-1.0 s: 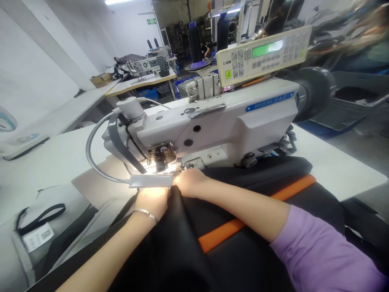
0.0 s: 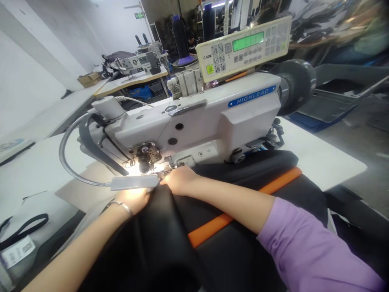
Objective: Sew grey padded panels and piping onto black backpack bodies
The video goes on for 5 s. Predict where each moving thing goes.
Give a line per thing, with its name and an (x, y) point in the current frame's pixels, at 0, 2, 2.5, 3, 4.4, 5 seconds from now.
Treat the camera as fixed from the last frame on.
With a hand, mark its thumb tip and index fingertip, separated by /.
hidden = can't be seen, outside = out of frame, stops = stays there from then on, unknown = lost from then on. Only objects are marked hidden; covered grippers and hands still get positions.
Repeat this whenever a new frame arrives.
black backpack body with grey panels and orange trim: (177, 237) (153, 257) (133, 263) (141, 256) (130, 274) outside
right hand: (169, 186)/(164, 186) (164, 192)/(163, 188) (163, 195)/(163, 186) (162, 195)/(162, 189) outside/(222, 256) outside

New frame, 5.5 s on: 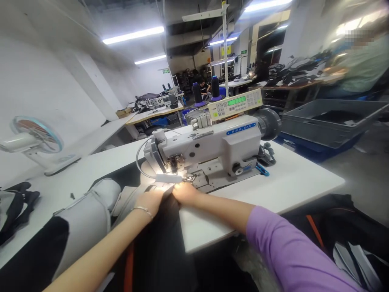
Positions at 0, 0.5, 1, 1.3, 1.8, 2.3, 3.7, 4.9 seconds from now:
black backpack body with grey panels and orange trim: (119, 243) (132, 228) (113, 246) (117, 243) (121, 246) (127, 233) (113, 235) (122, 221)
left hand: (156, 200)/(163, 198) (157, 197)/(163, 197) (160, 204)/(168, 202) (161, 206)/(176, 194) (167, 205)/(175, 194) (170, 198)/(175, 191) (152, 236)/(164, 233) (160, 213)/(173, 206)
right hand: (176, 195)/(177, 195) (174, 191)/(175, 193) (178, 207)/(177, 201) (179, 209)/(176, 199) (180, 211)/(172, 198) (179, 212)/(174, 204) (169, 244)/(169, 244) (174, 236)/(176, 240)

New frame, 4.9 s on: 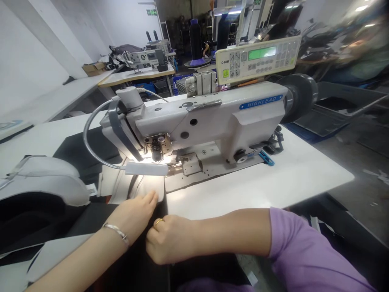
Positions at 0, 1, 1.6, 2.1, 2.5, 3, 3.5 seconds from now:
black backpack body with grey panels and orange trim: (76, 227) (73, 221) (63, 232) (64, 223) (86, 209) (92, 206) (95, 201)
left hand: (139, 207)/(157, 196) (154, 187)/(156, 180) (151, 228)/(153, 231) (149, 215)/(154, 217) unknown
right hand: (156, 241)/(159, 244) (158, 220)/(156, 217) (154, 250)/(157, 251) (155, 232)/(153, 232) (153, 227)/(152, 225) (154, 233)/(153, 232) (151, 239)/(151, 226)

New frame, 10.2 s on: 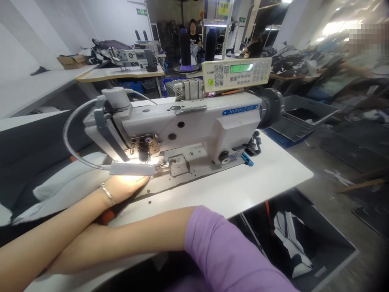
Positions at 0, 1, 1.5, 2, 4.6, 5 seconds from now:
black backpack body with grey panels and orange trim: (55, 191) (18, 205) (35, 207) (50, 213) (8, 241) (16, 234)
left hand: (141, 179)/(149, 179) (128, 191)/(147, 179) (130, 188)/(146, 178) (135, 182)/(147, 176) (125, 213)/(141, 196) (124, 210)/(144, 198)

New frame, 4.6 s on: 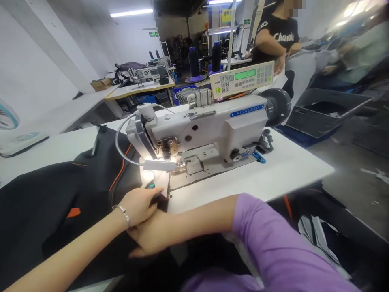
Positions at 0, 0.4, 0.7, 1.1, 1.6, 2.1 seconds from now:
black backpack body with grey panels and orange trim: (82, 215) (86, 210) (86, 209) (90, 208) (100, 201) (100, 195)
left hand: (153, 203)/(163, 191) (151, 201)/(166, 192) (152, 201)/(166, 193) (157, 194)/(168, 186) (159, 186)/(167, 182) (158, 182)/(168, 178)
right hand: (133, 261)/(134, 227) (154, 238)/(151, 230) (155, 236)/(152, 229) (162, 224)/(160, 221) (167, 212)/(170, 216) (170, 203)/(171, 206)

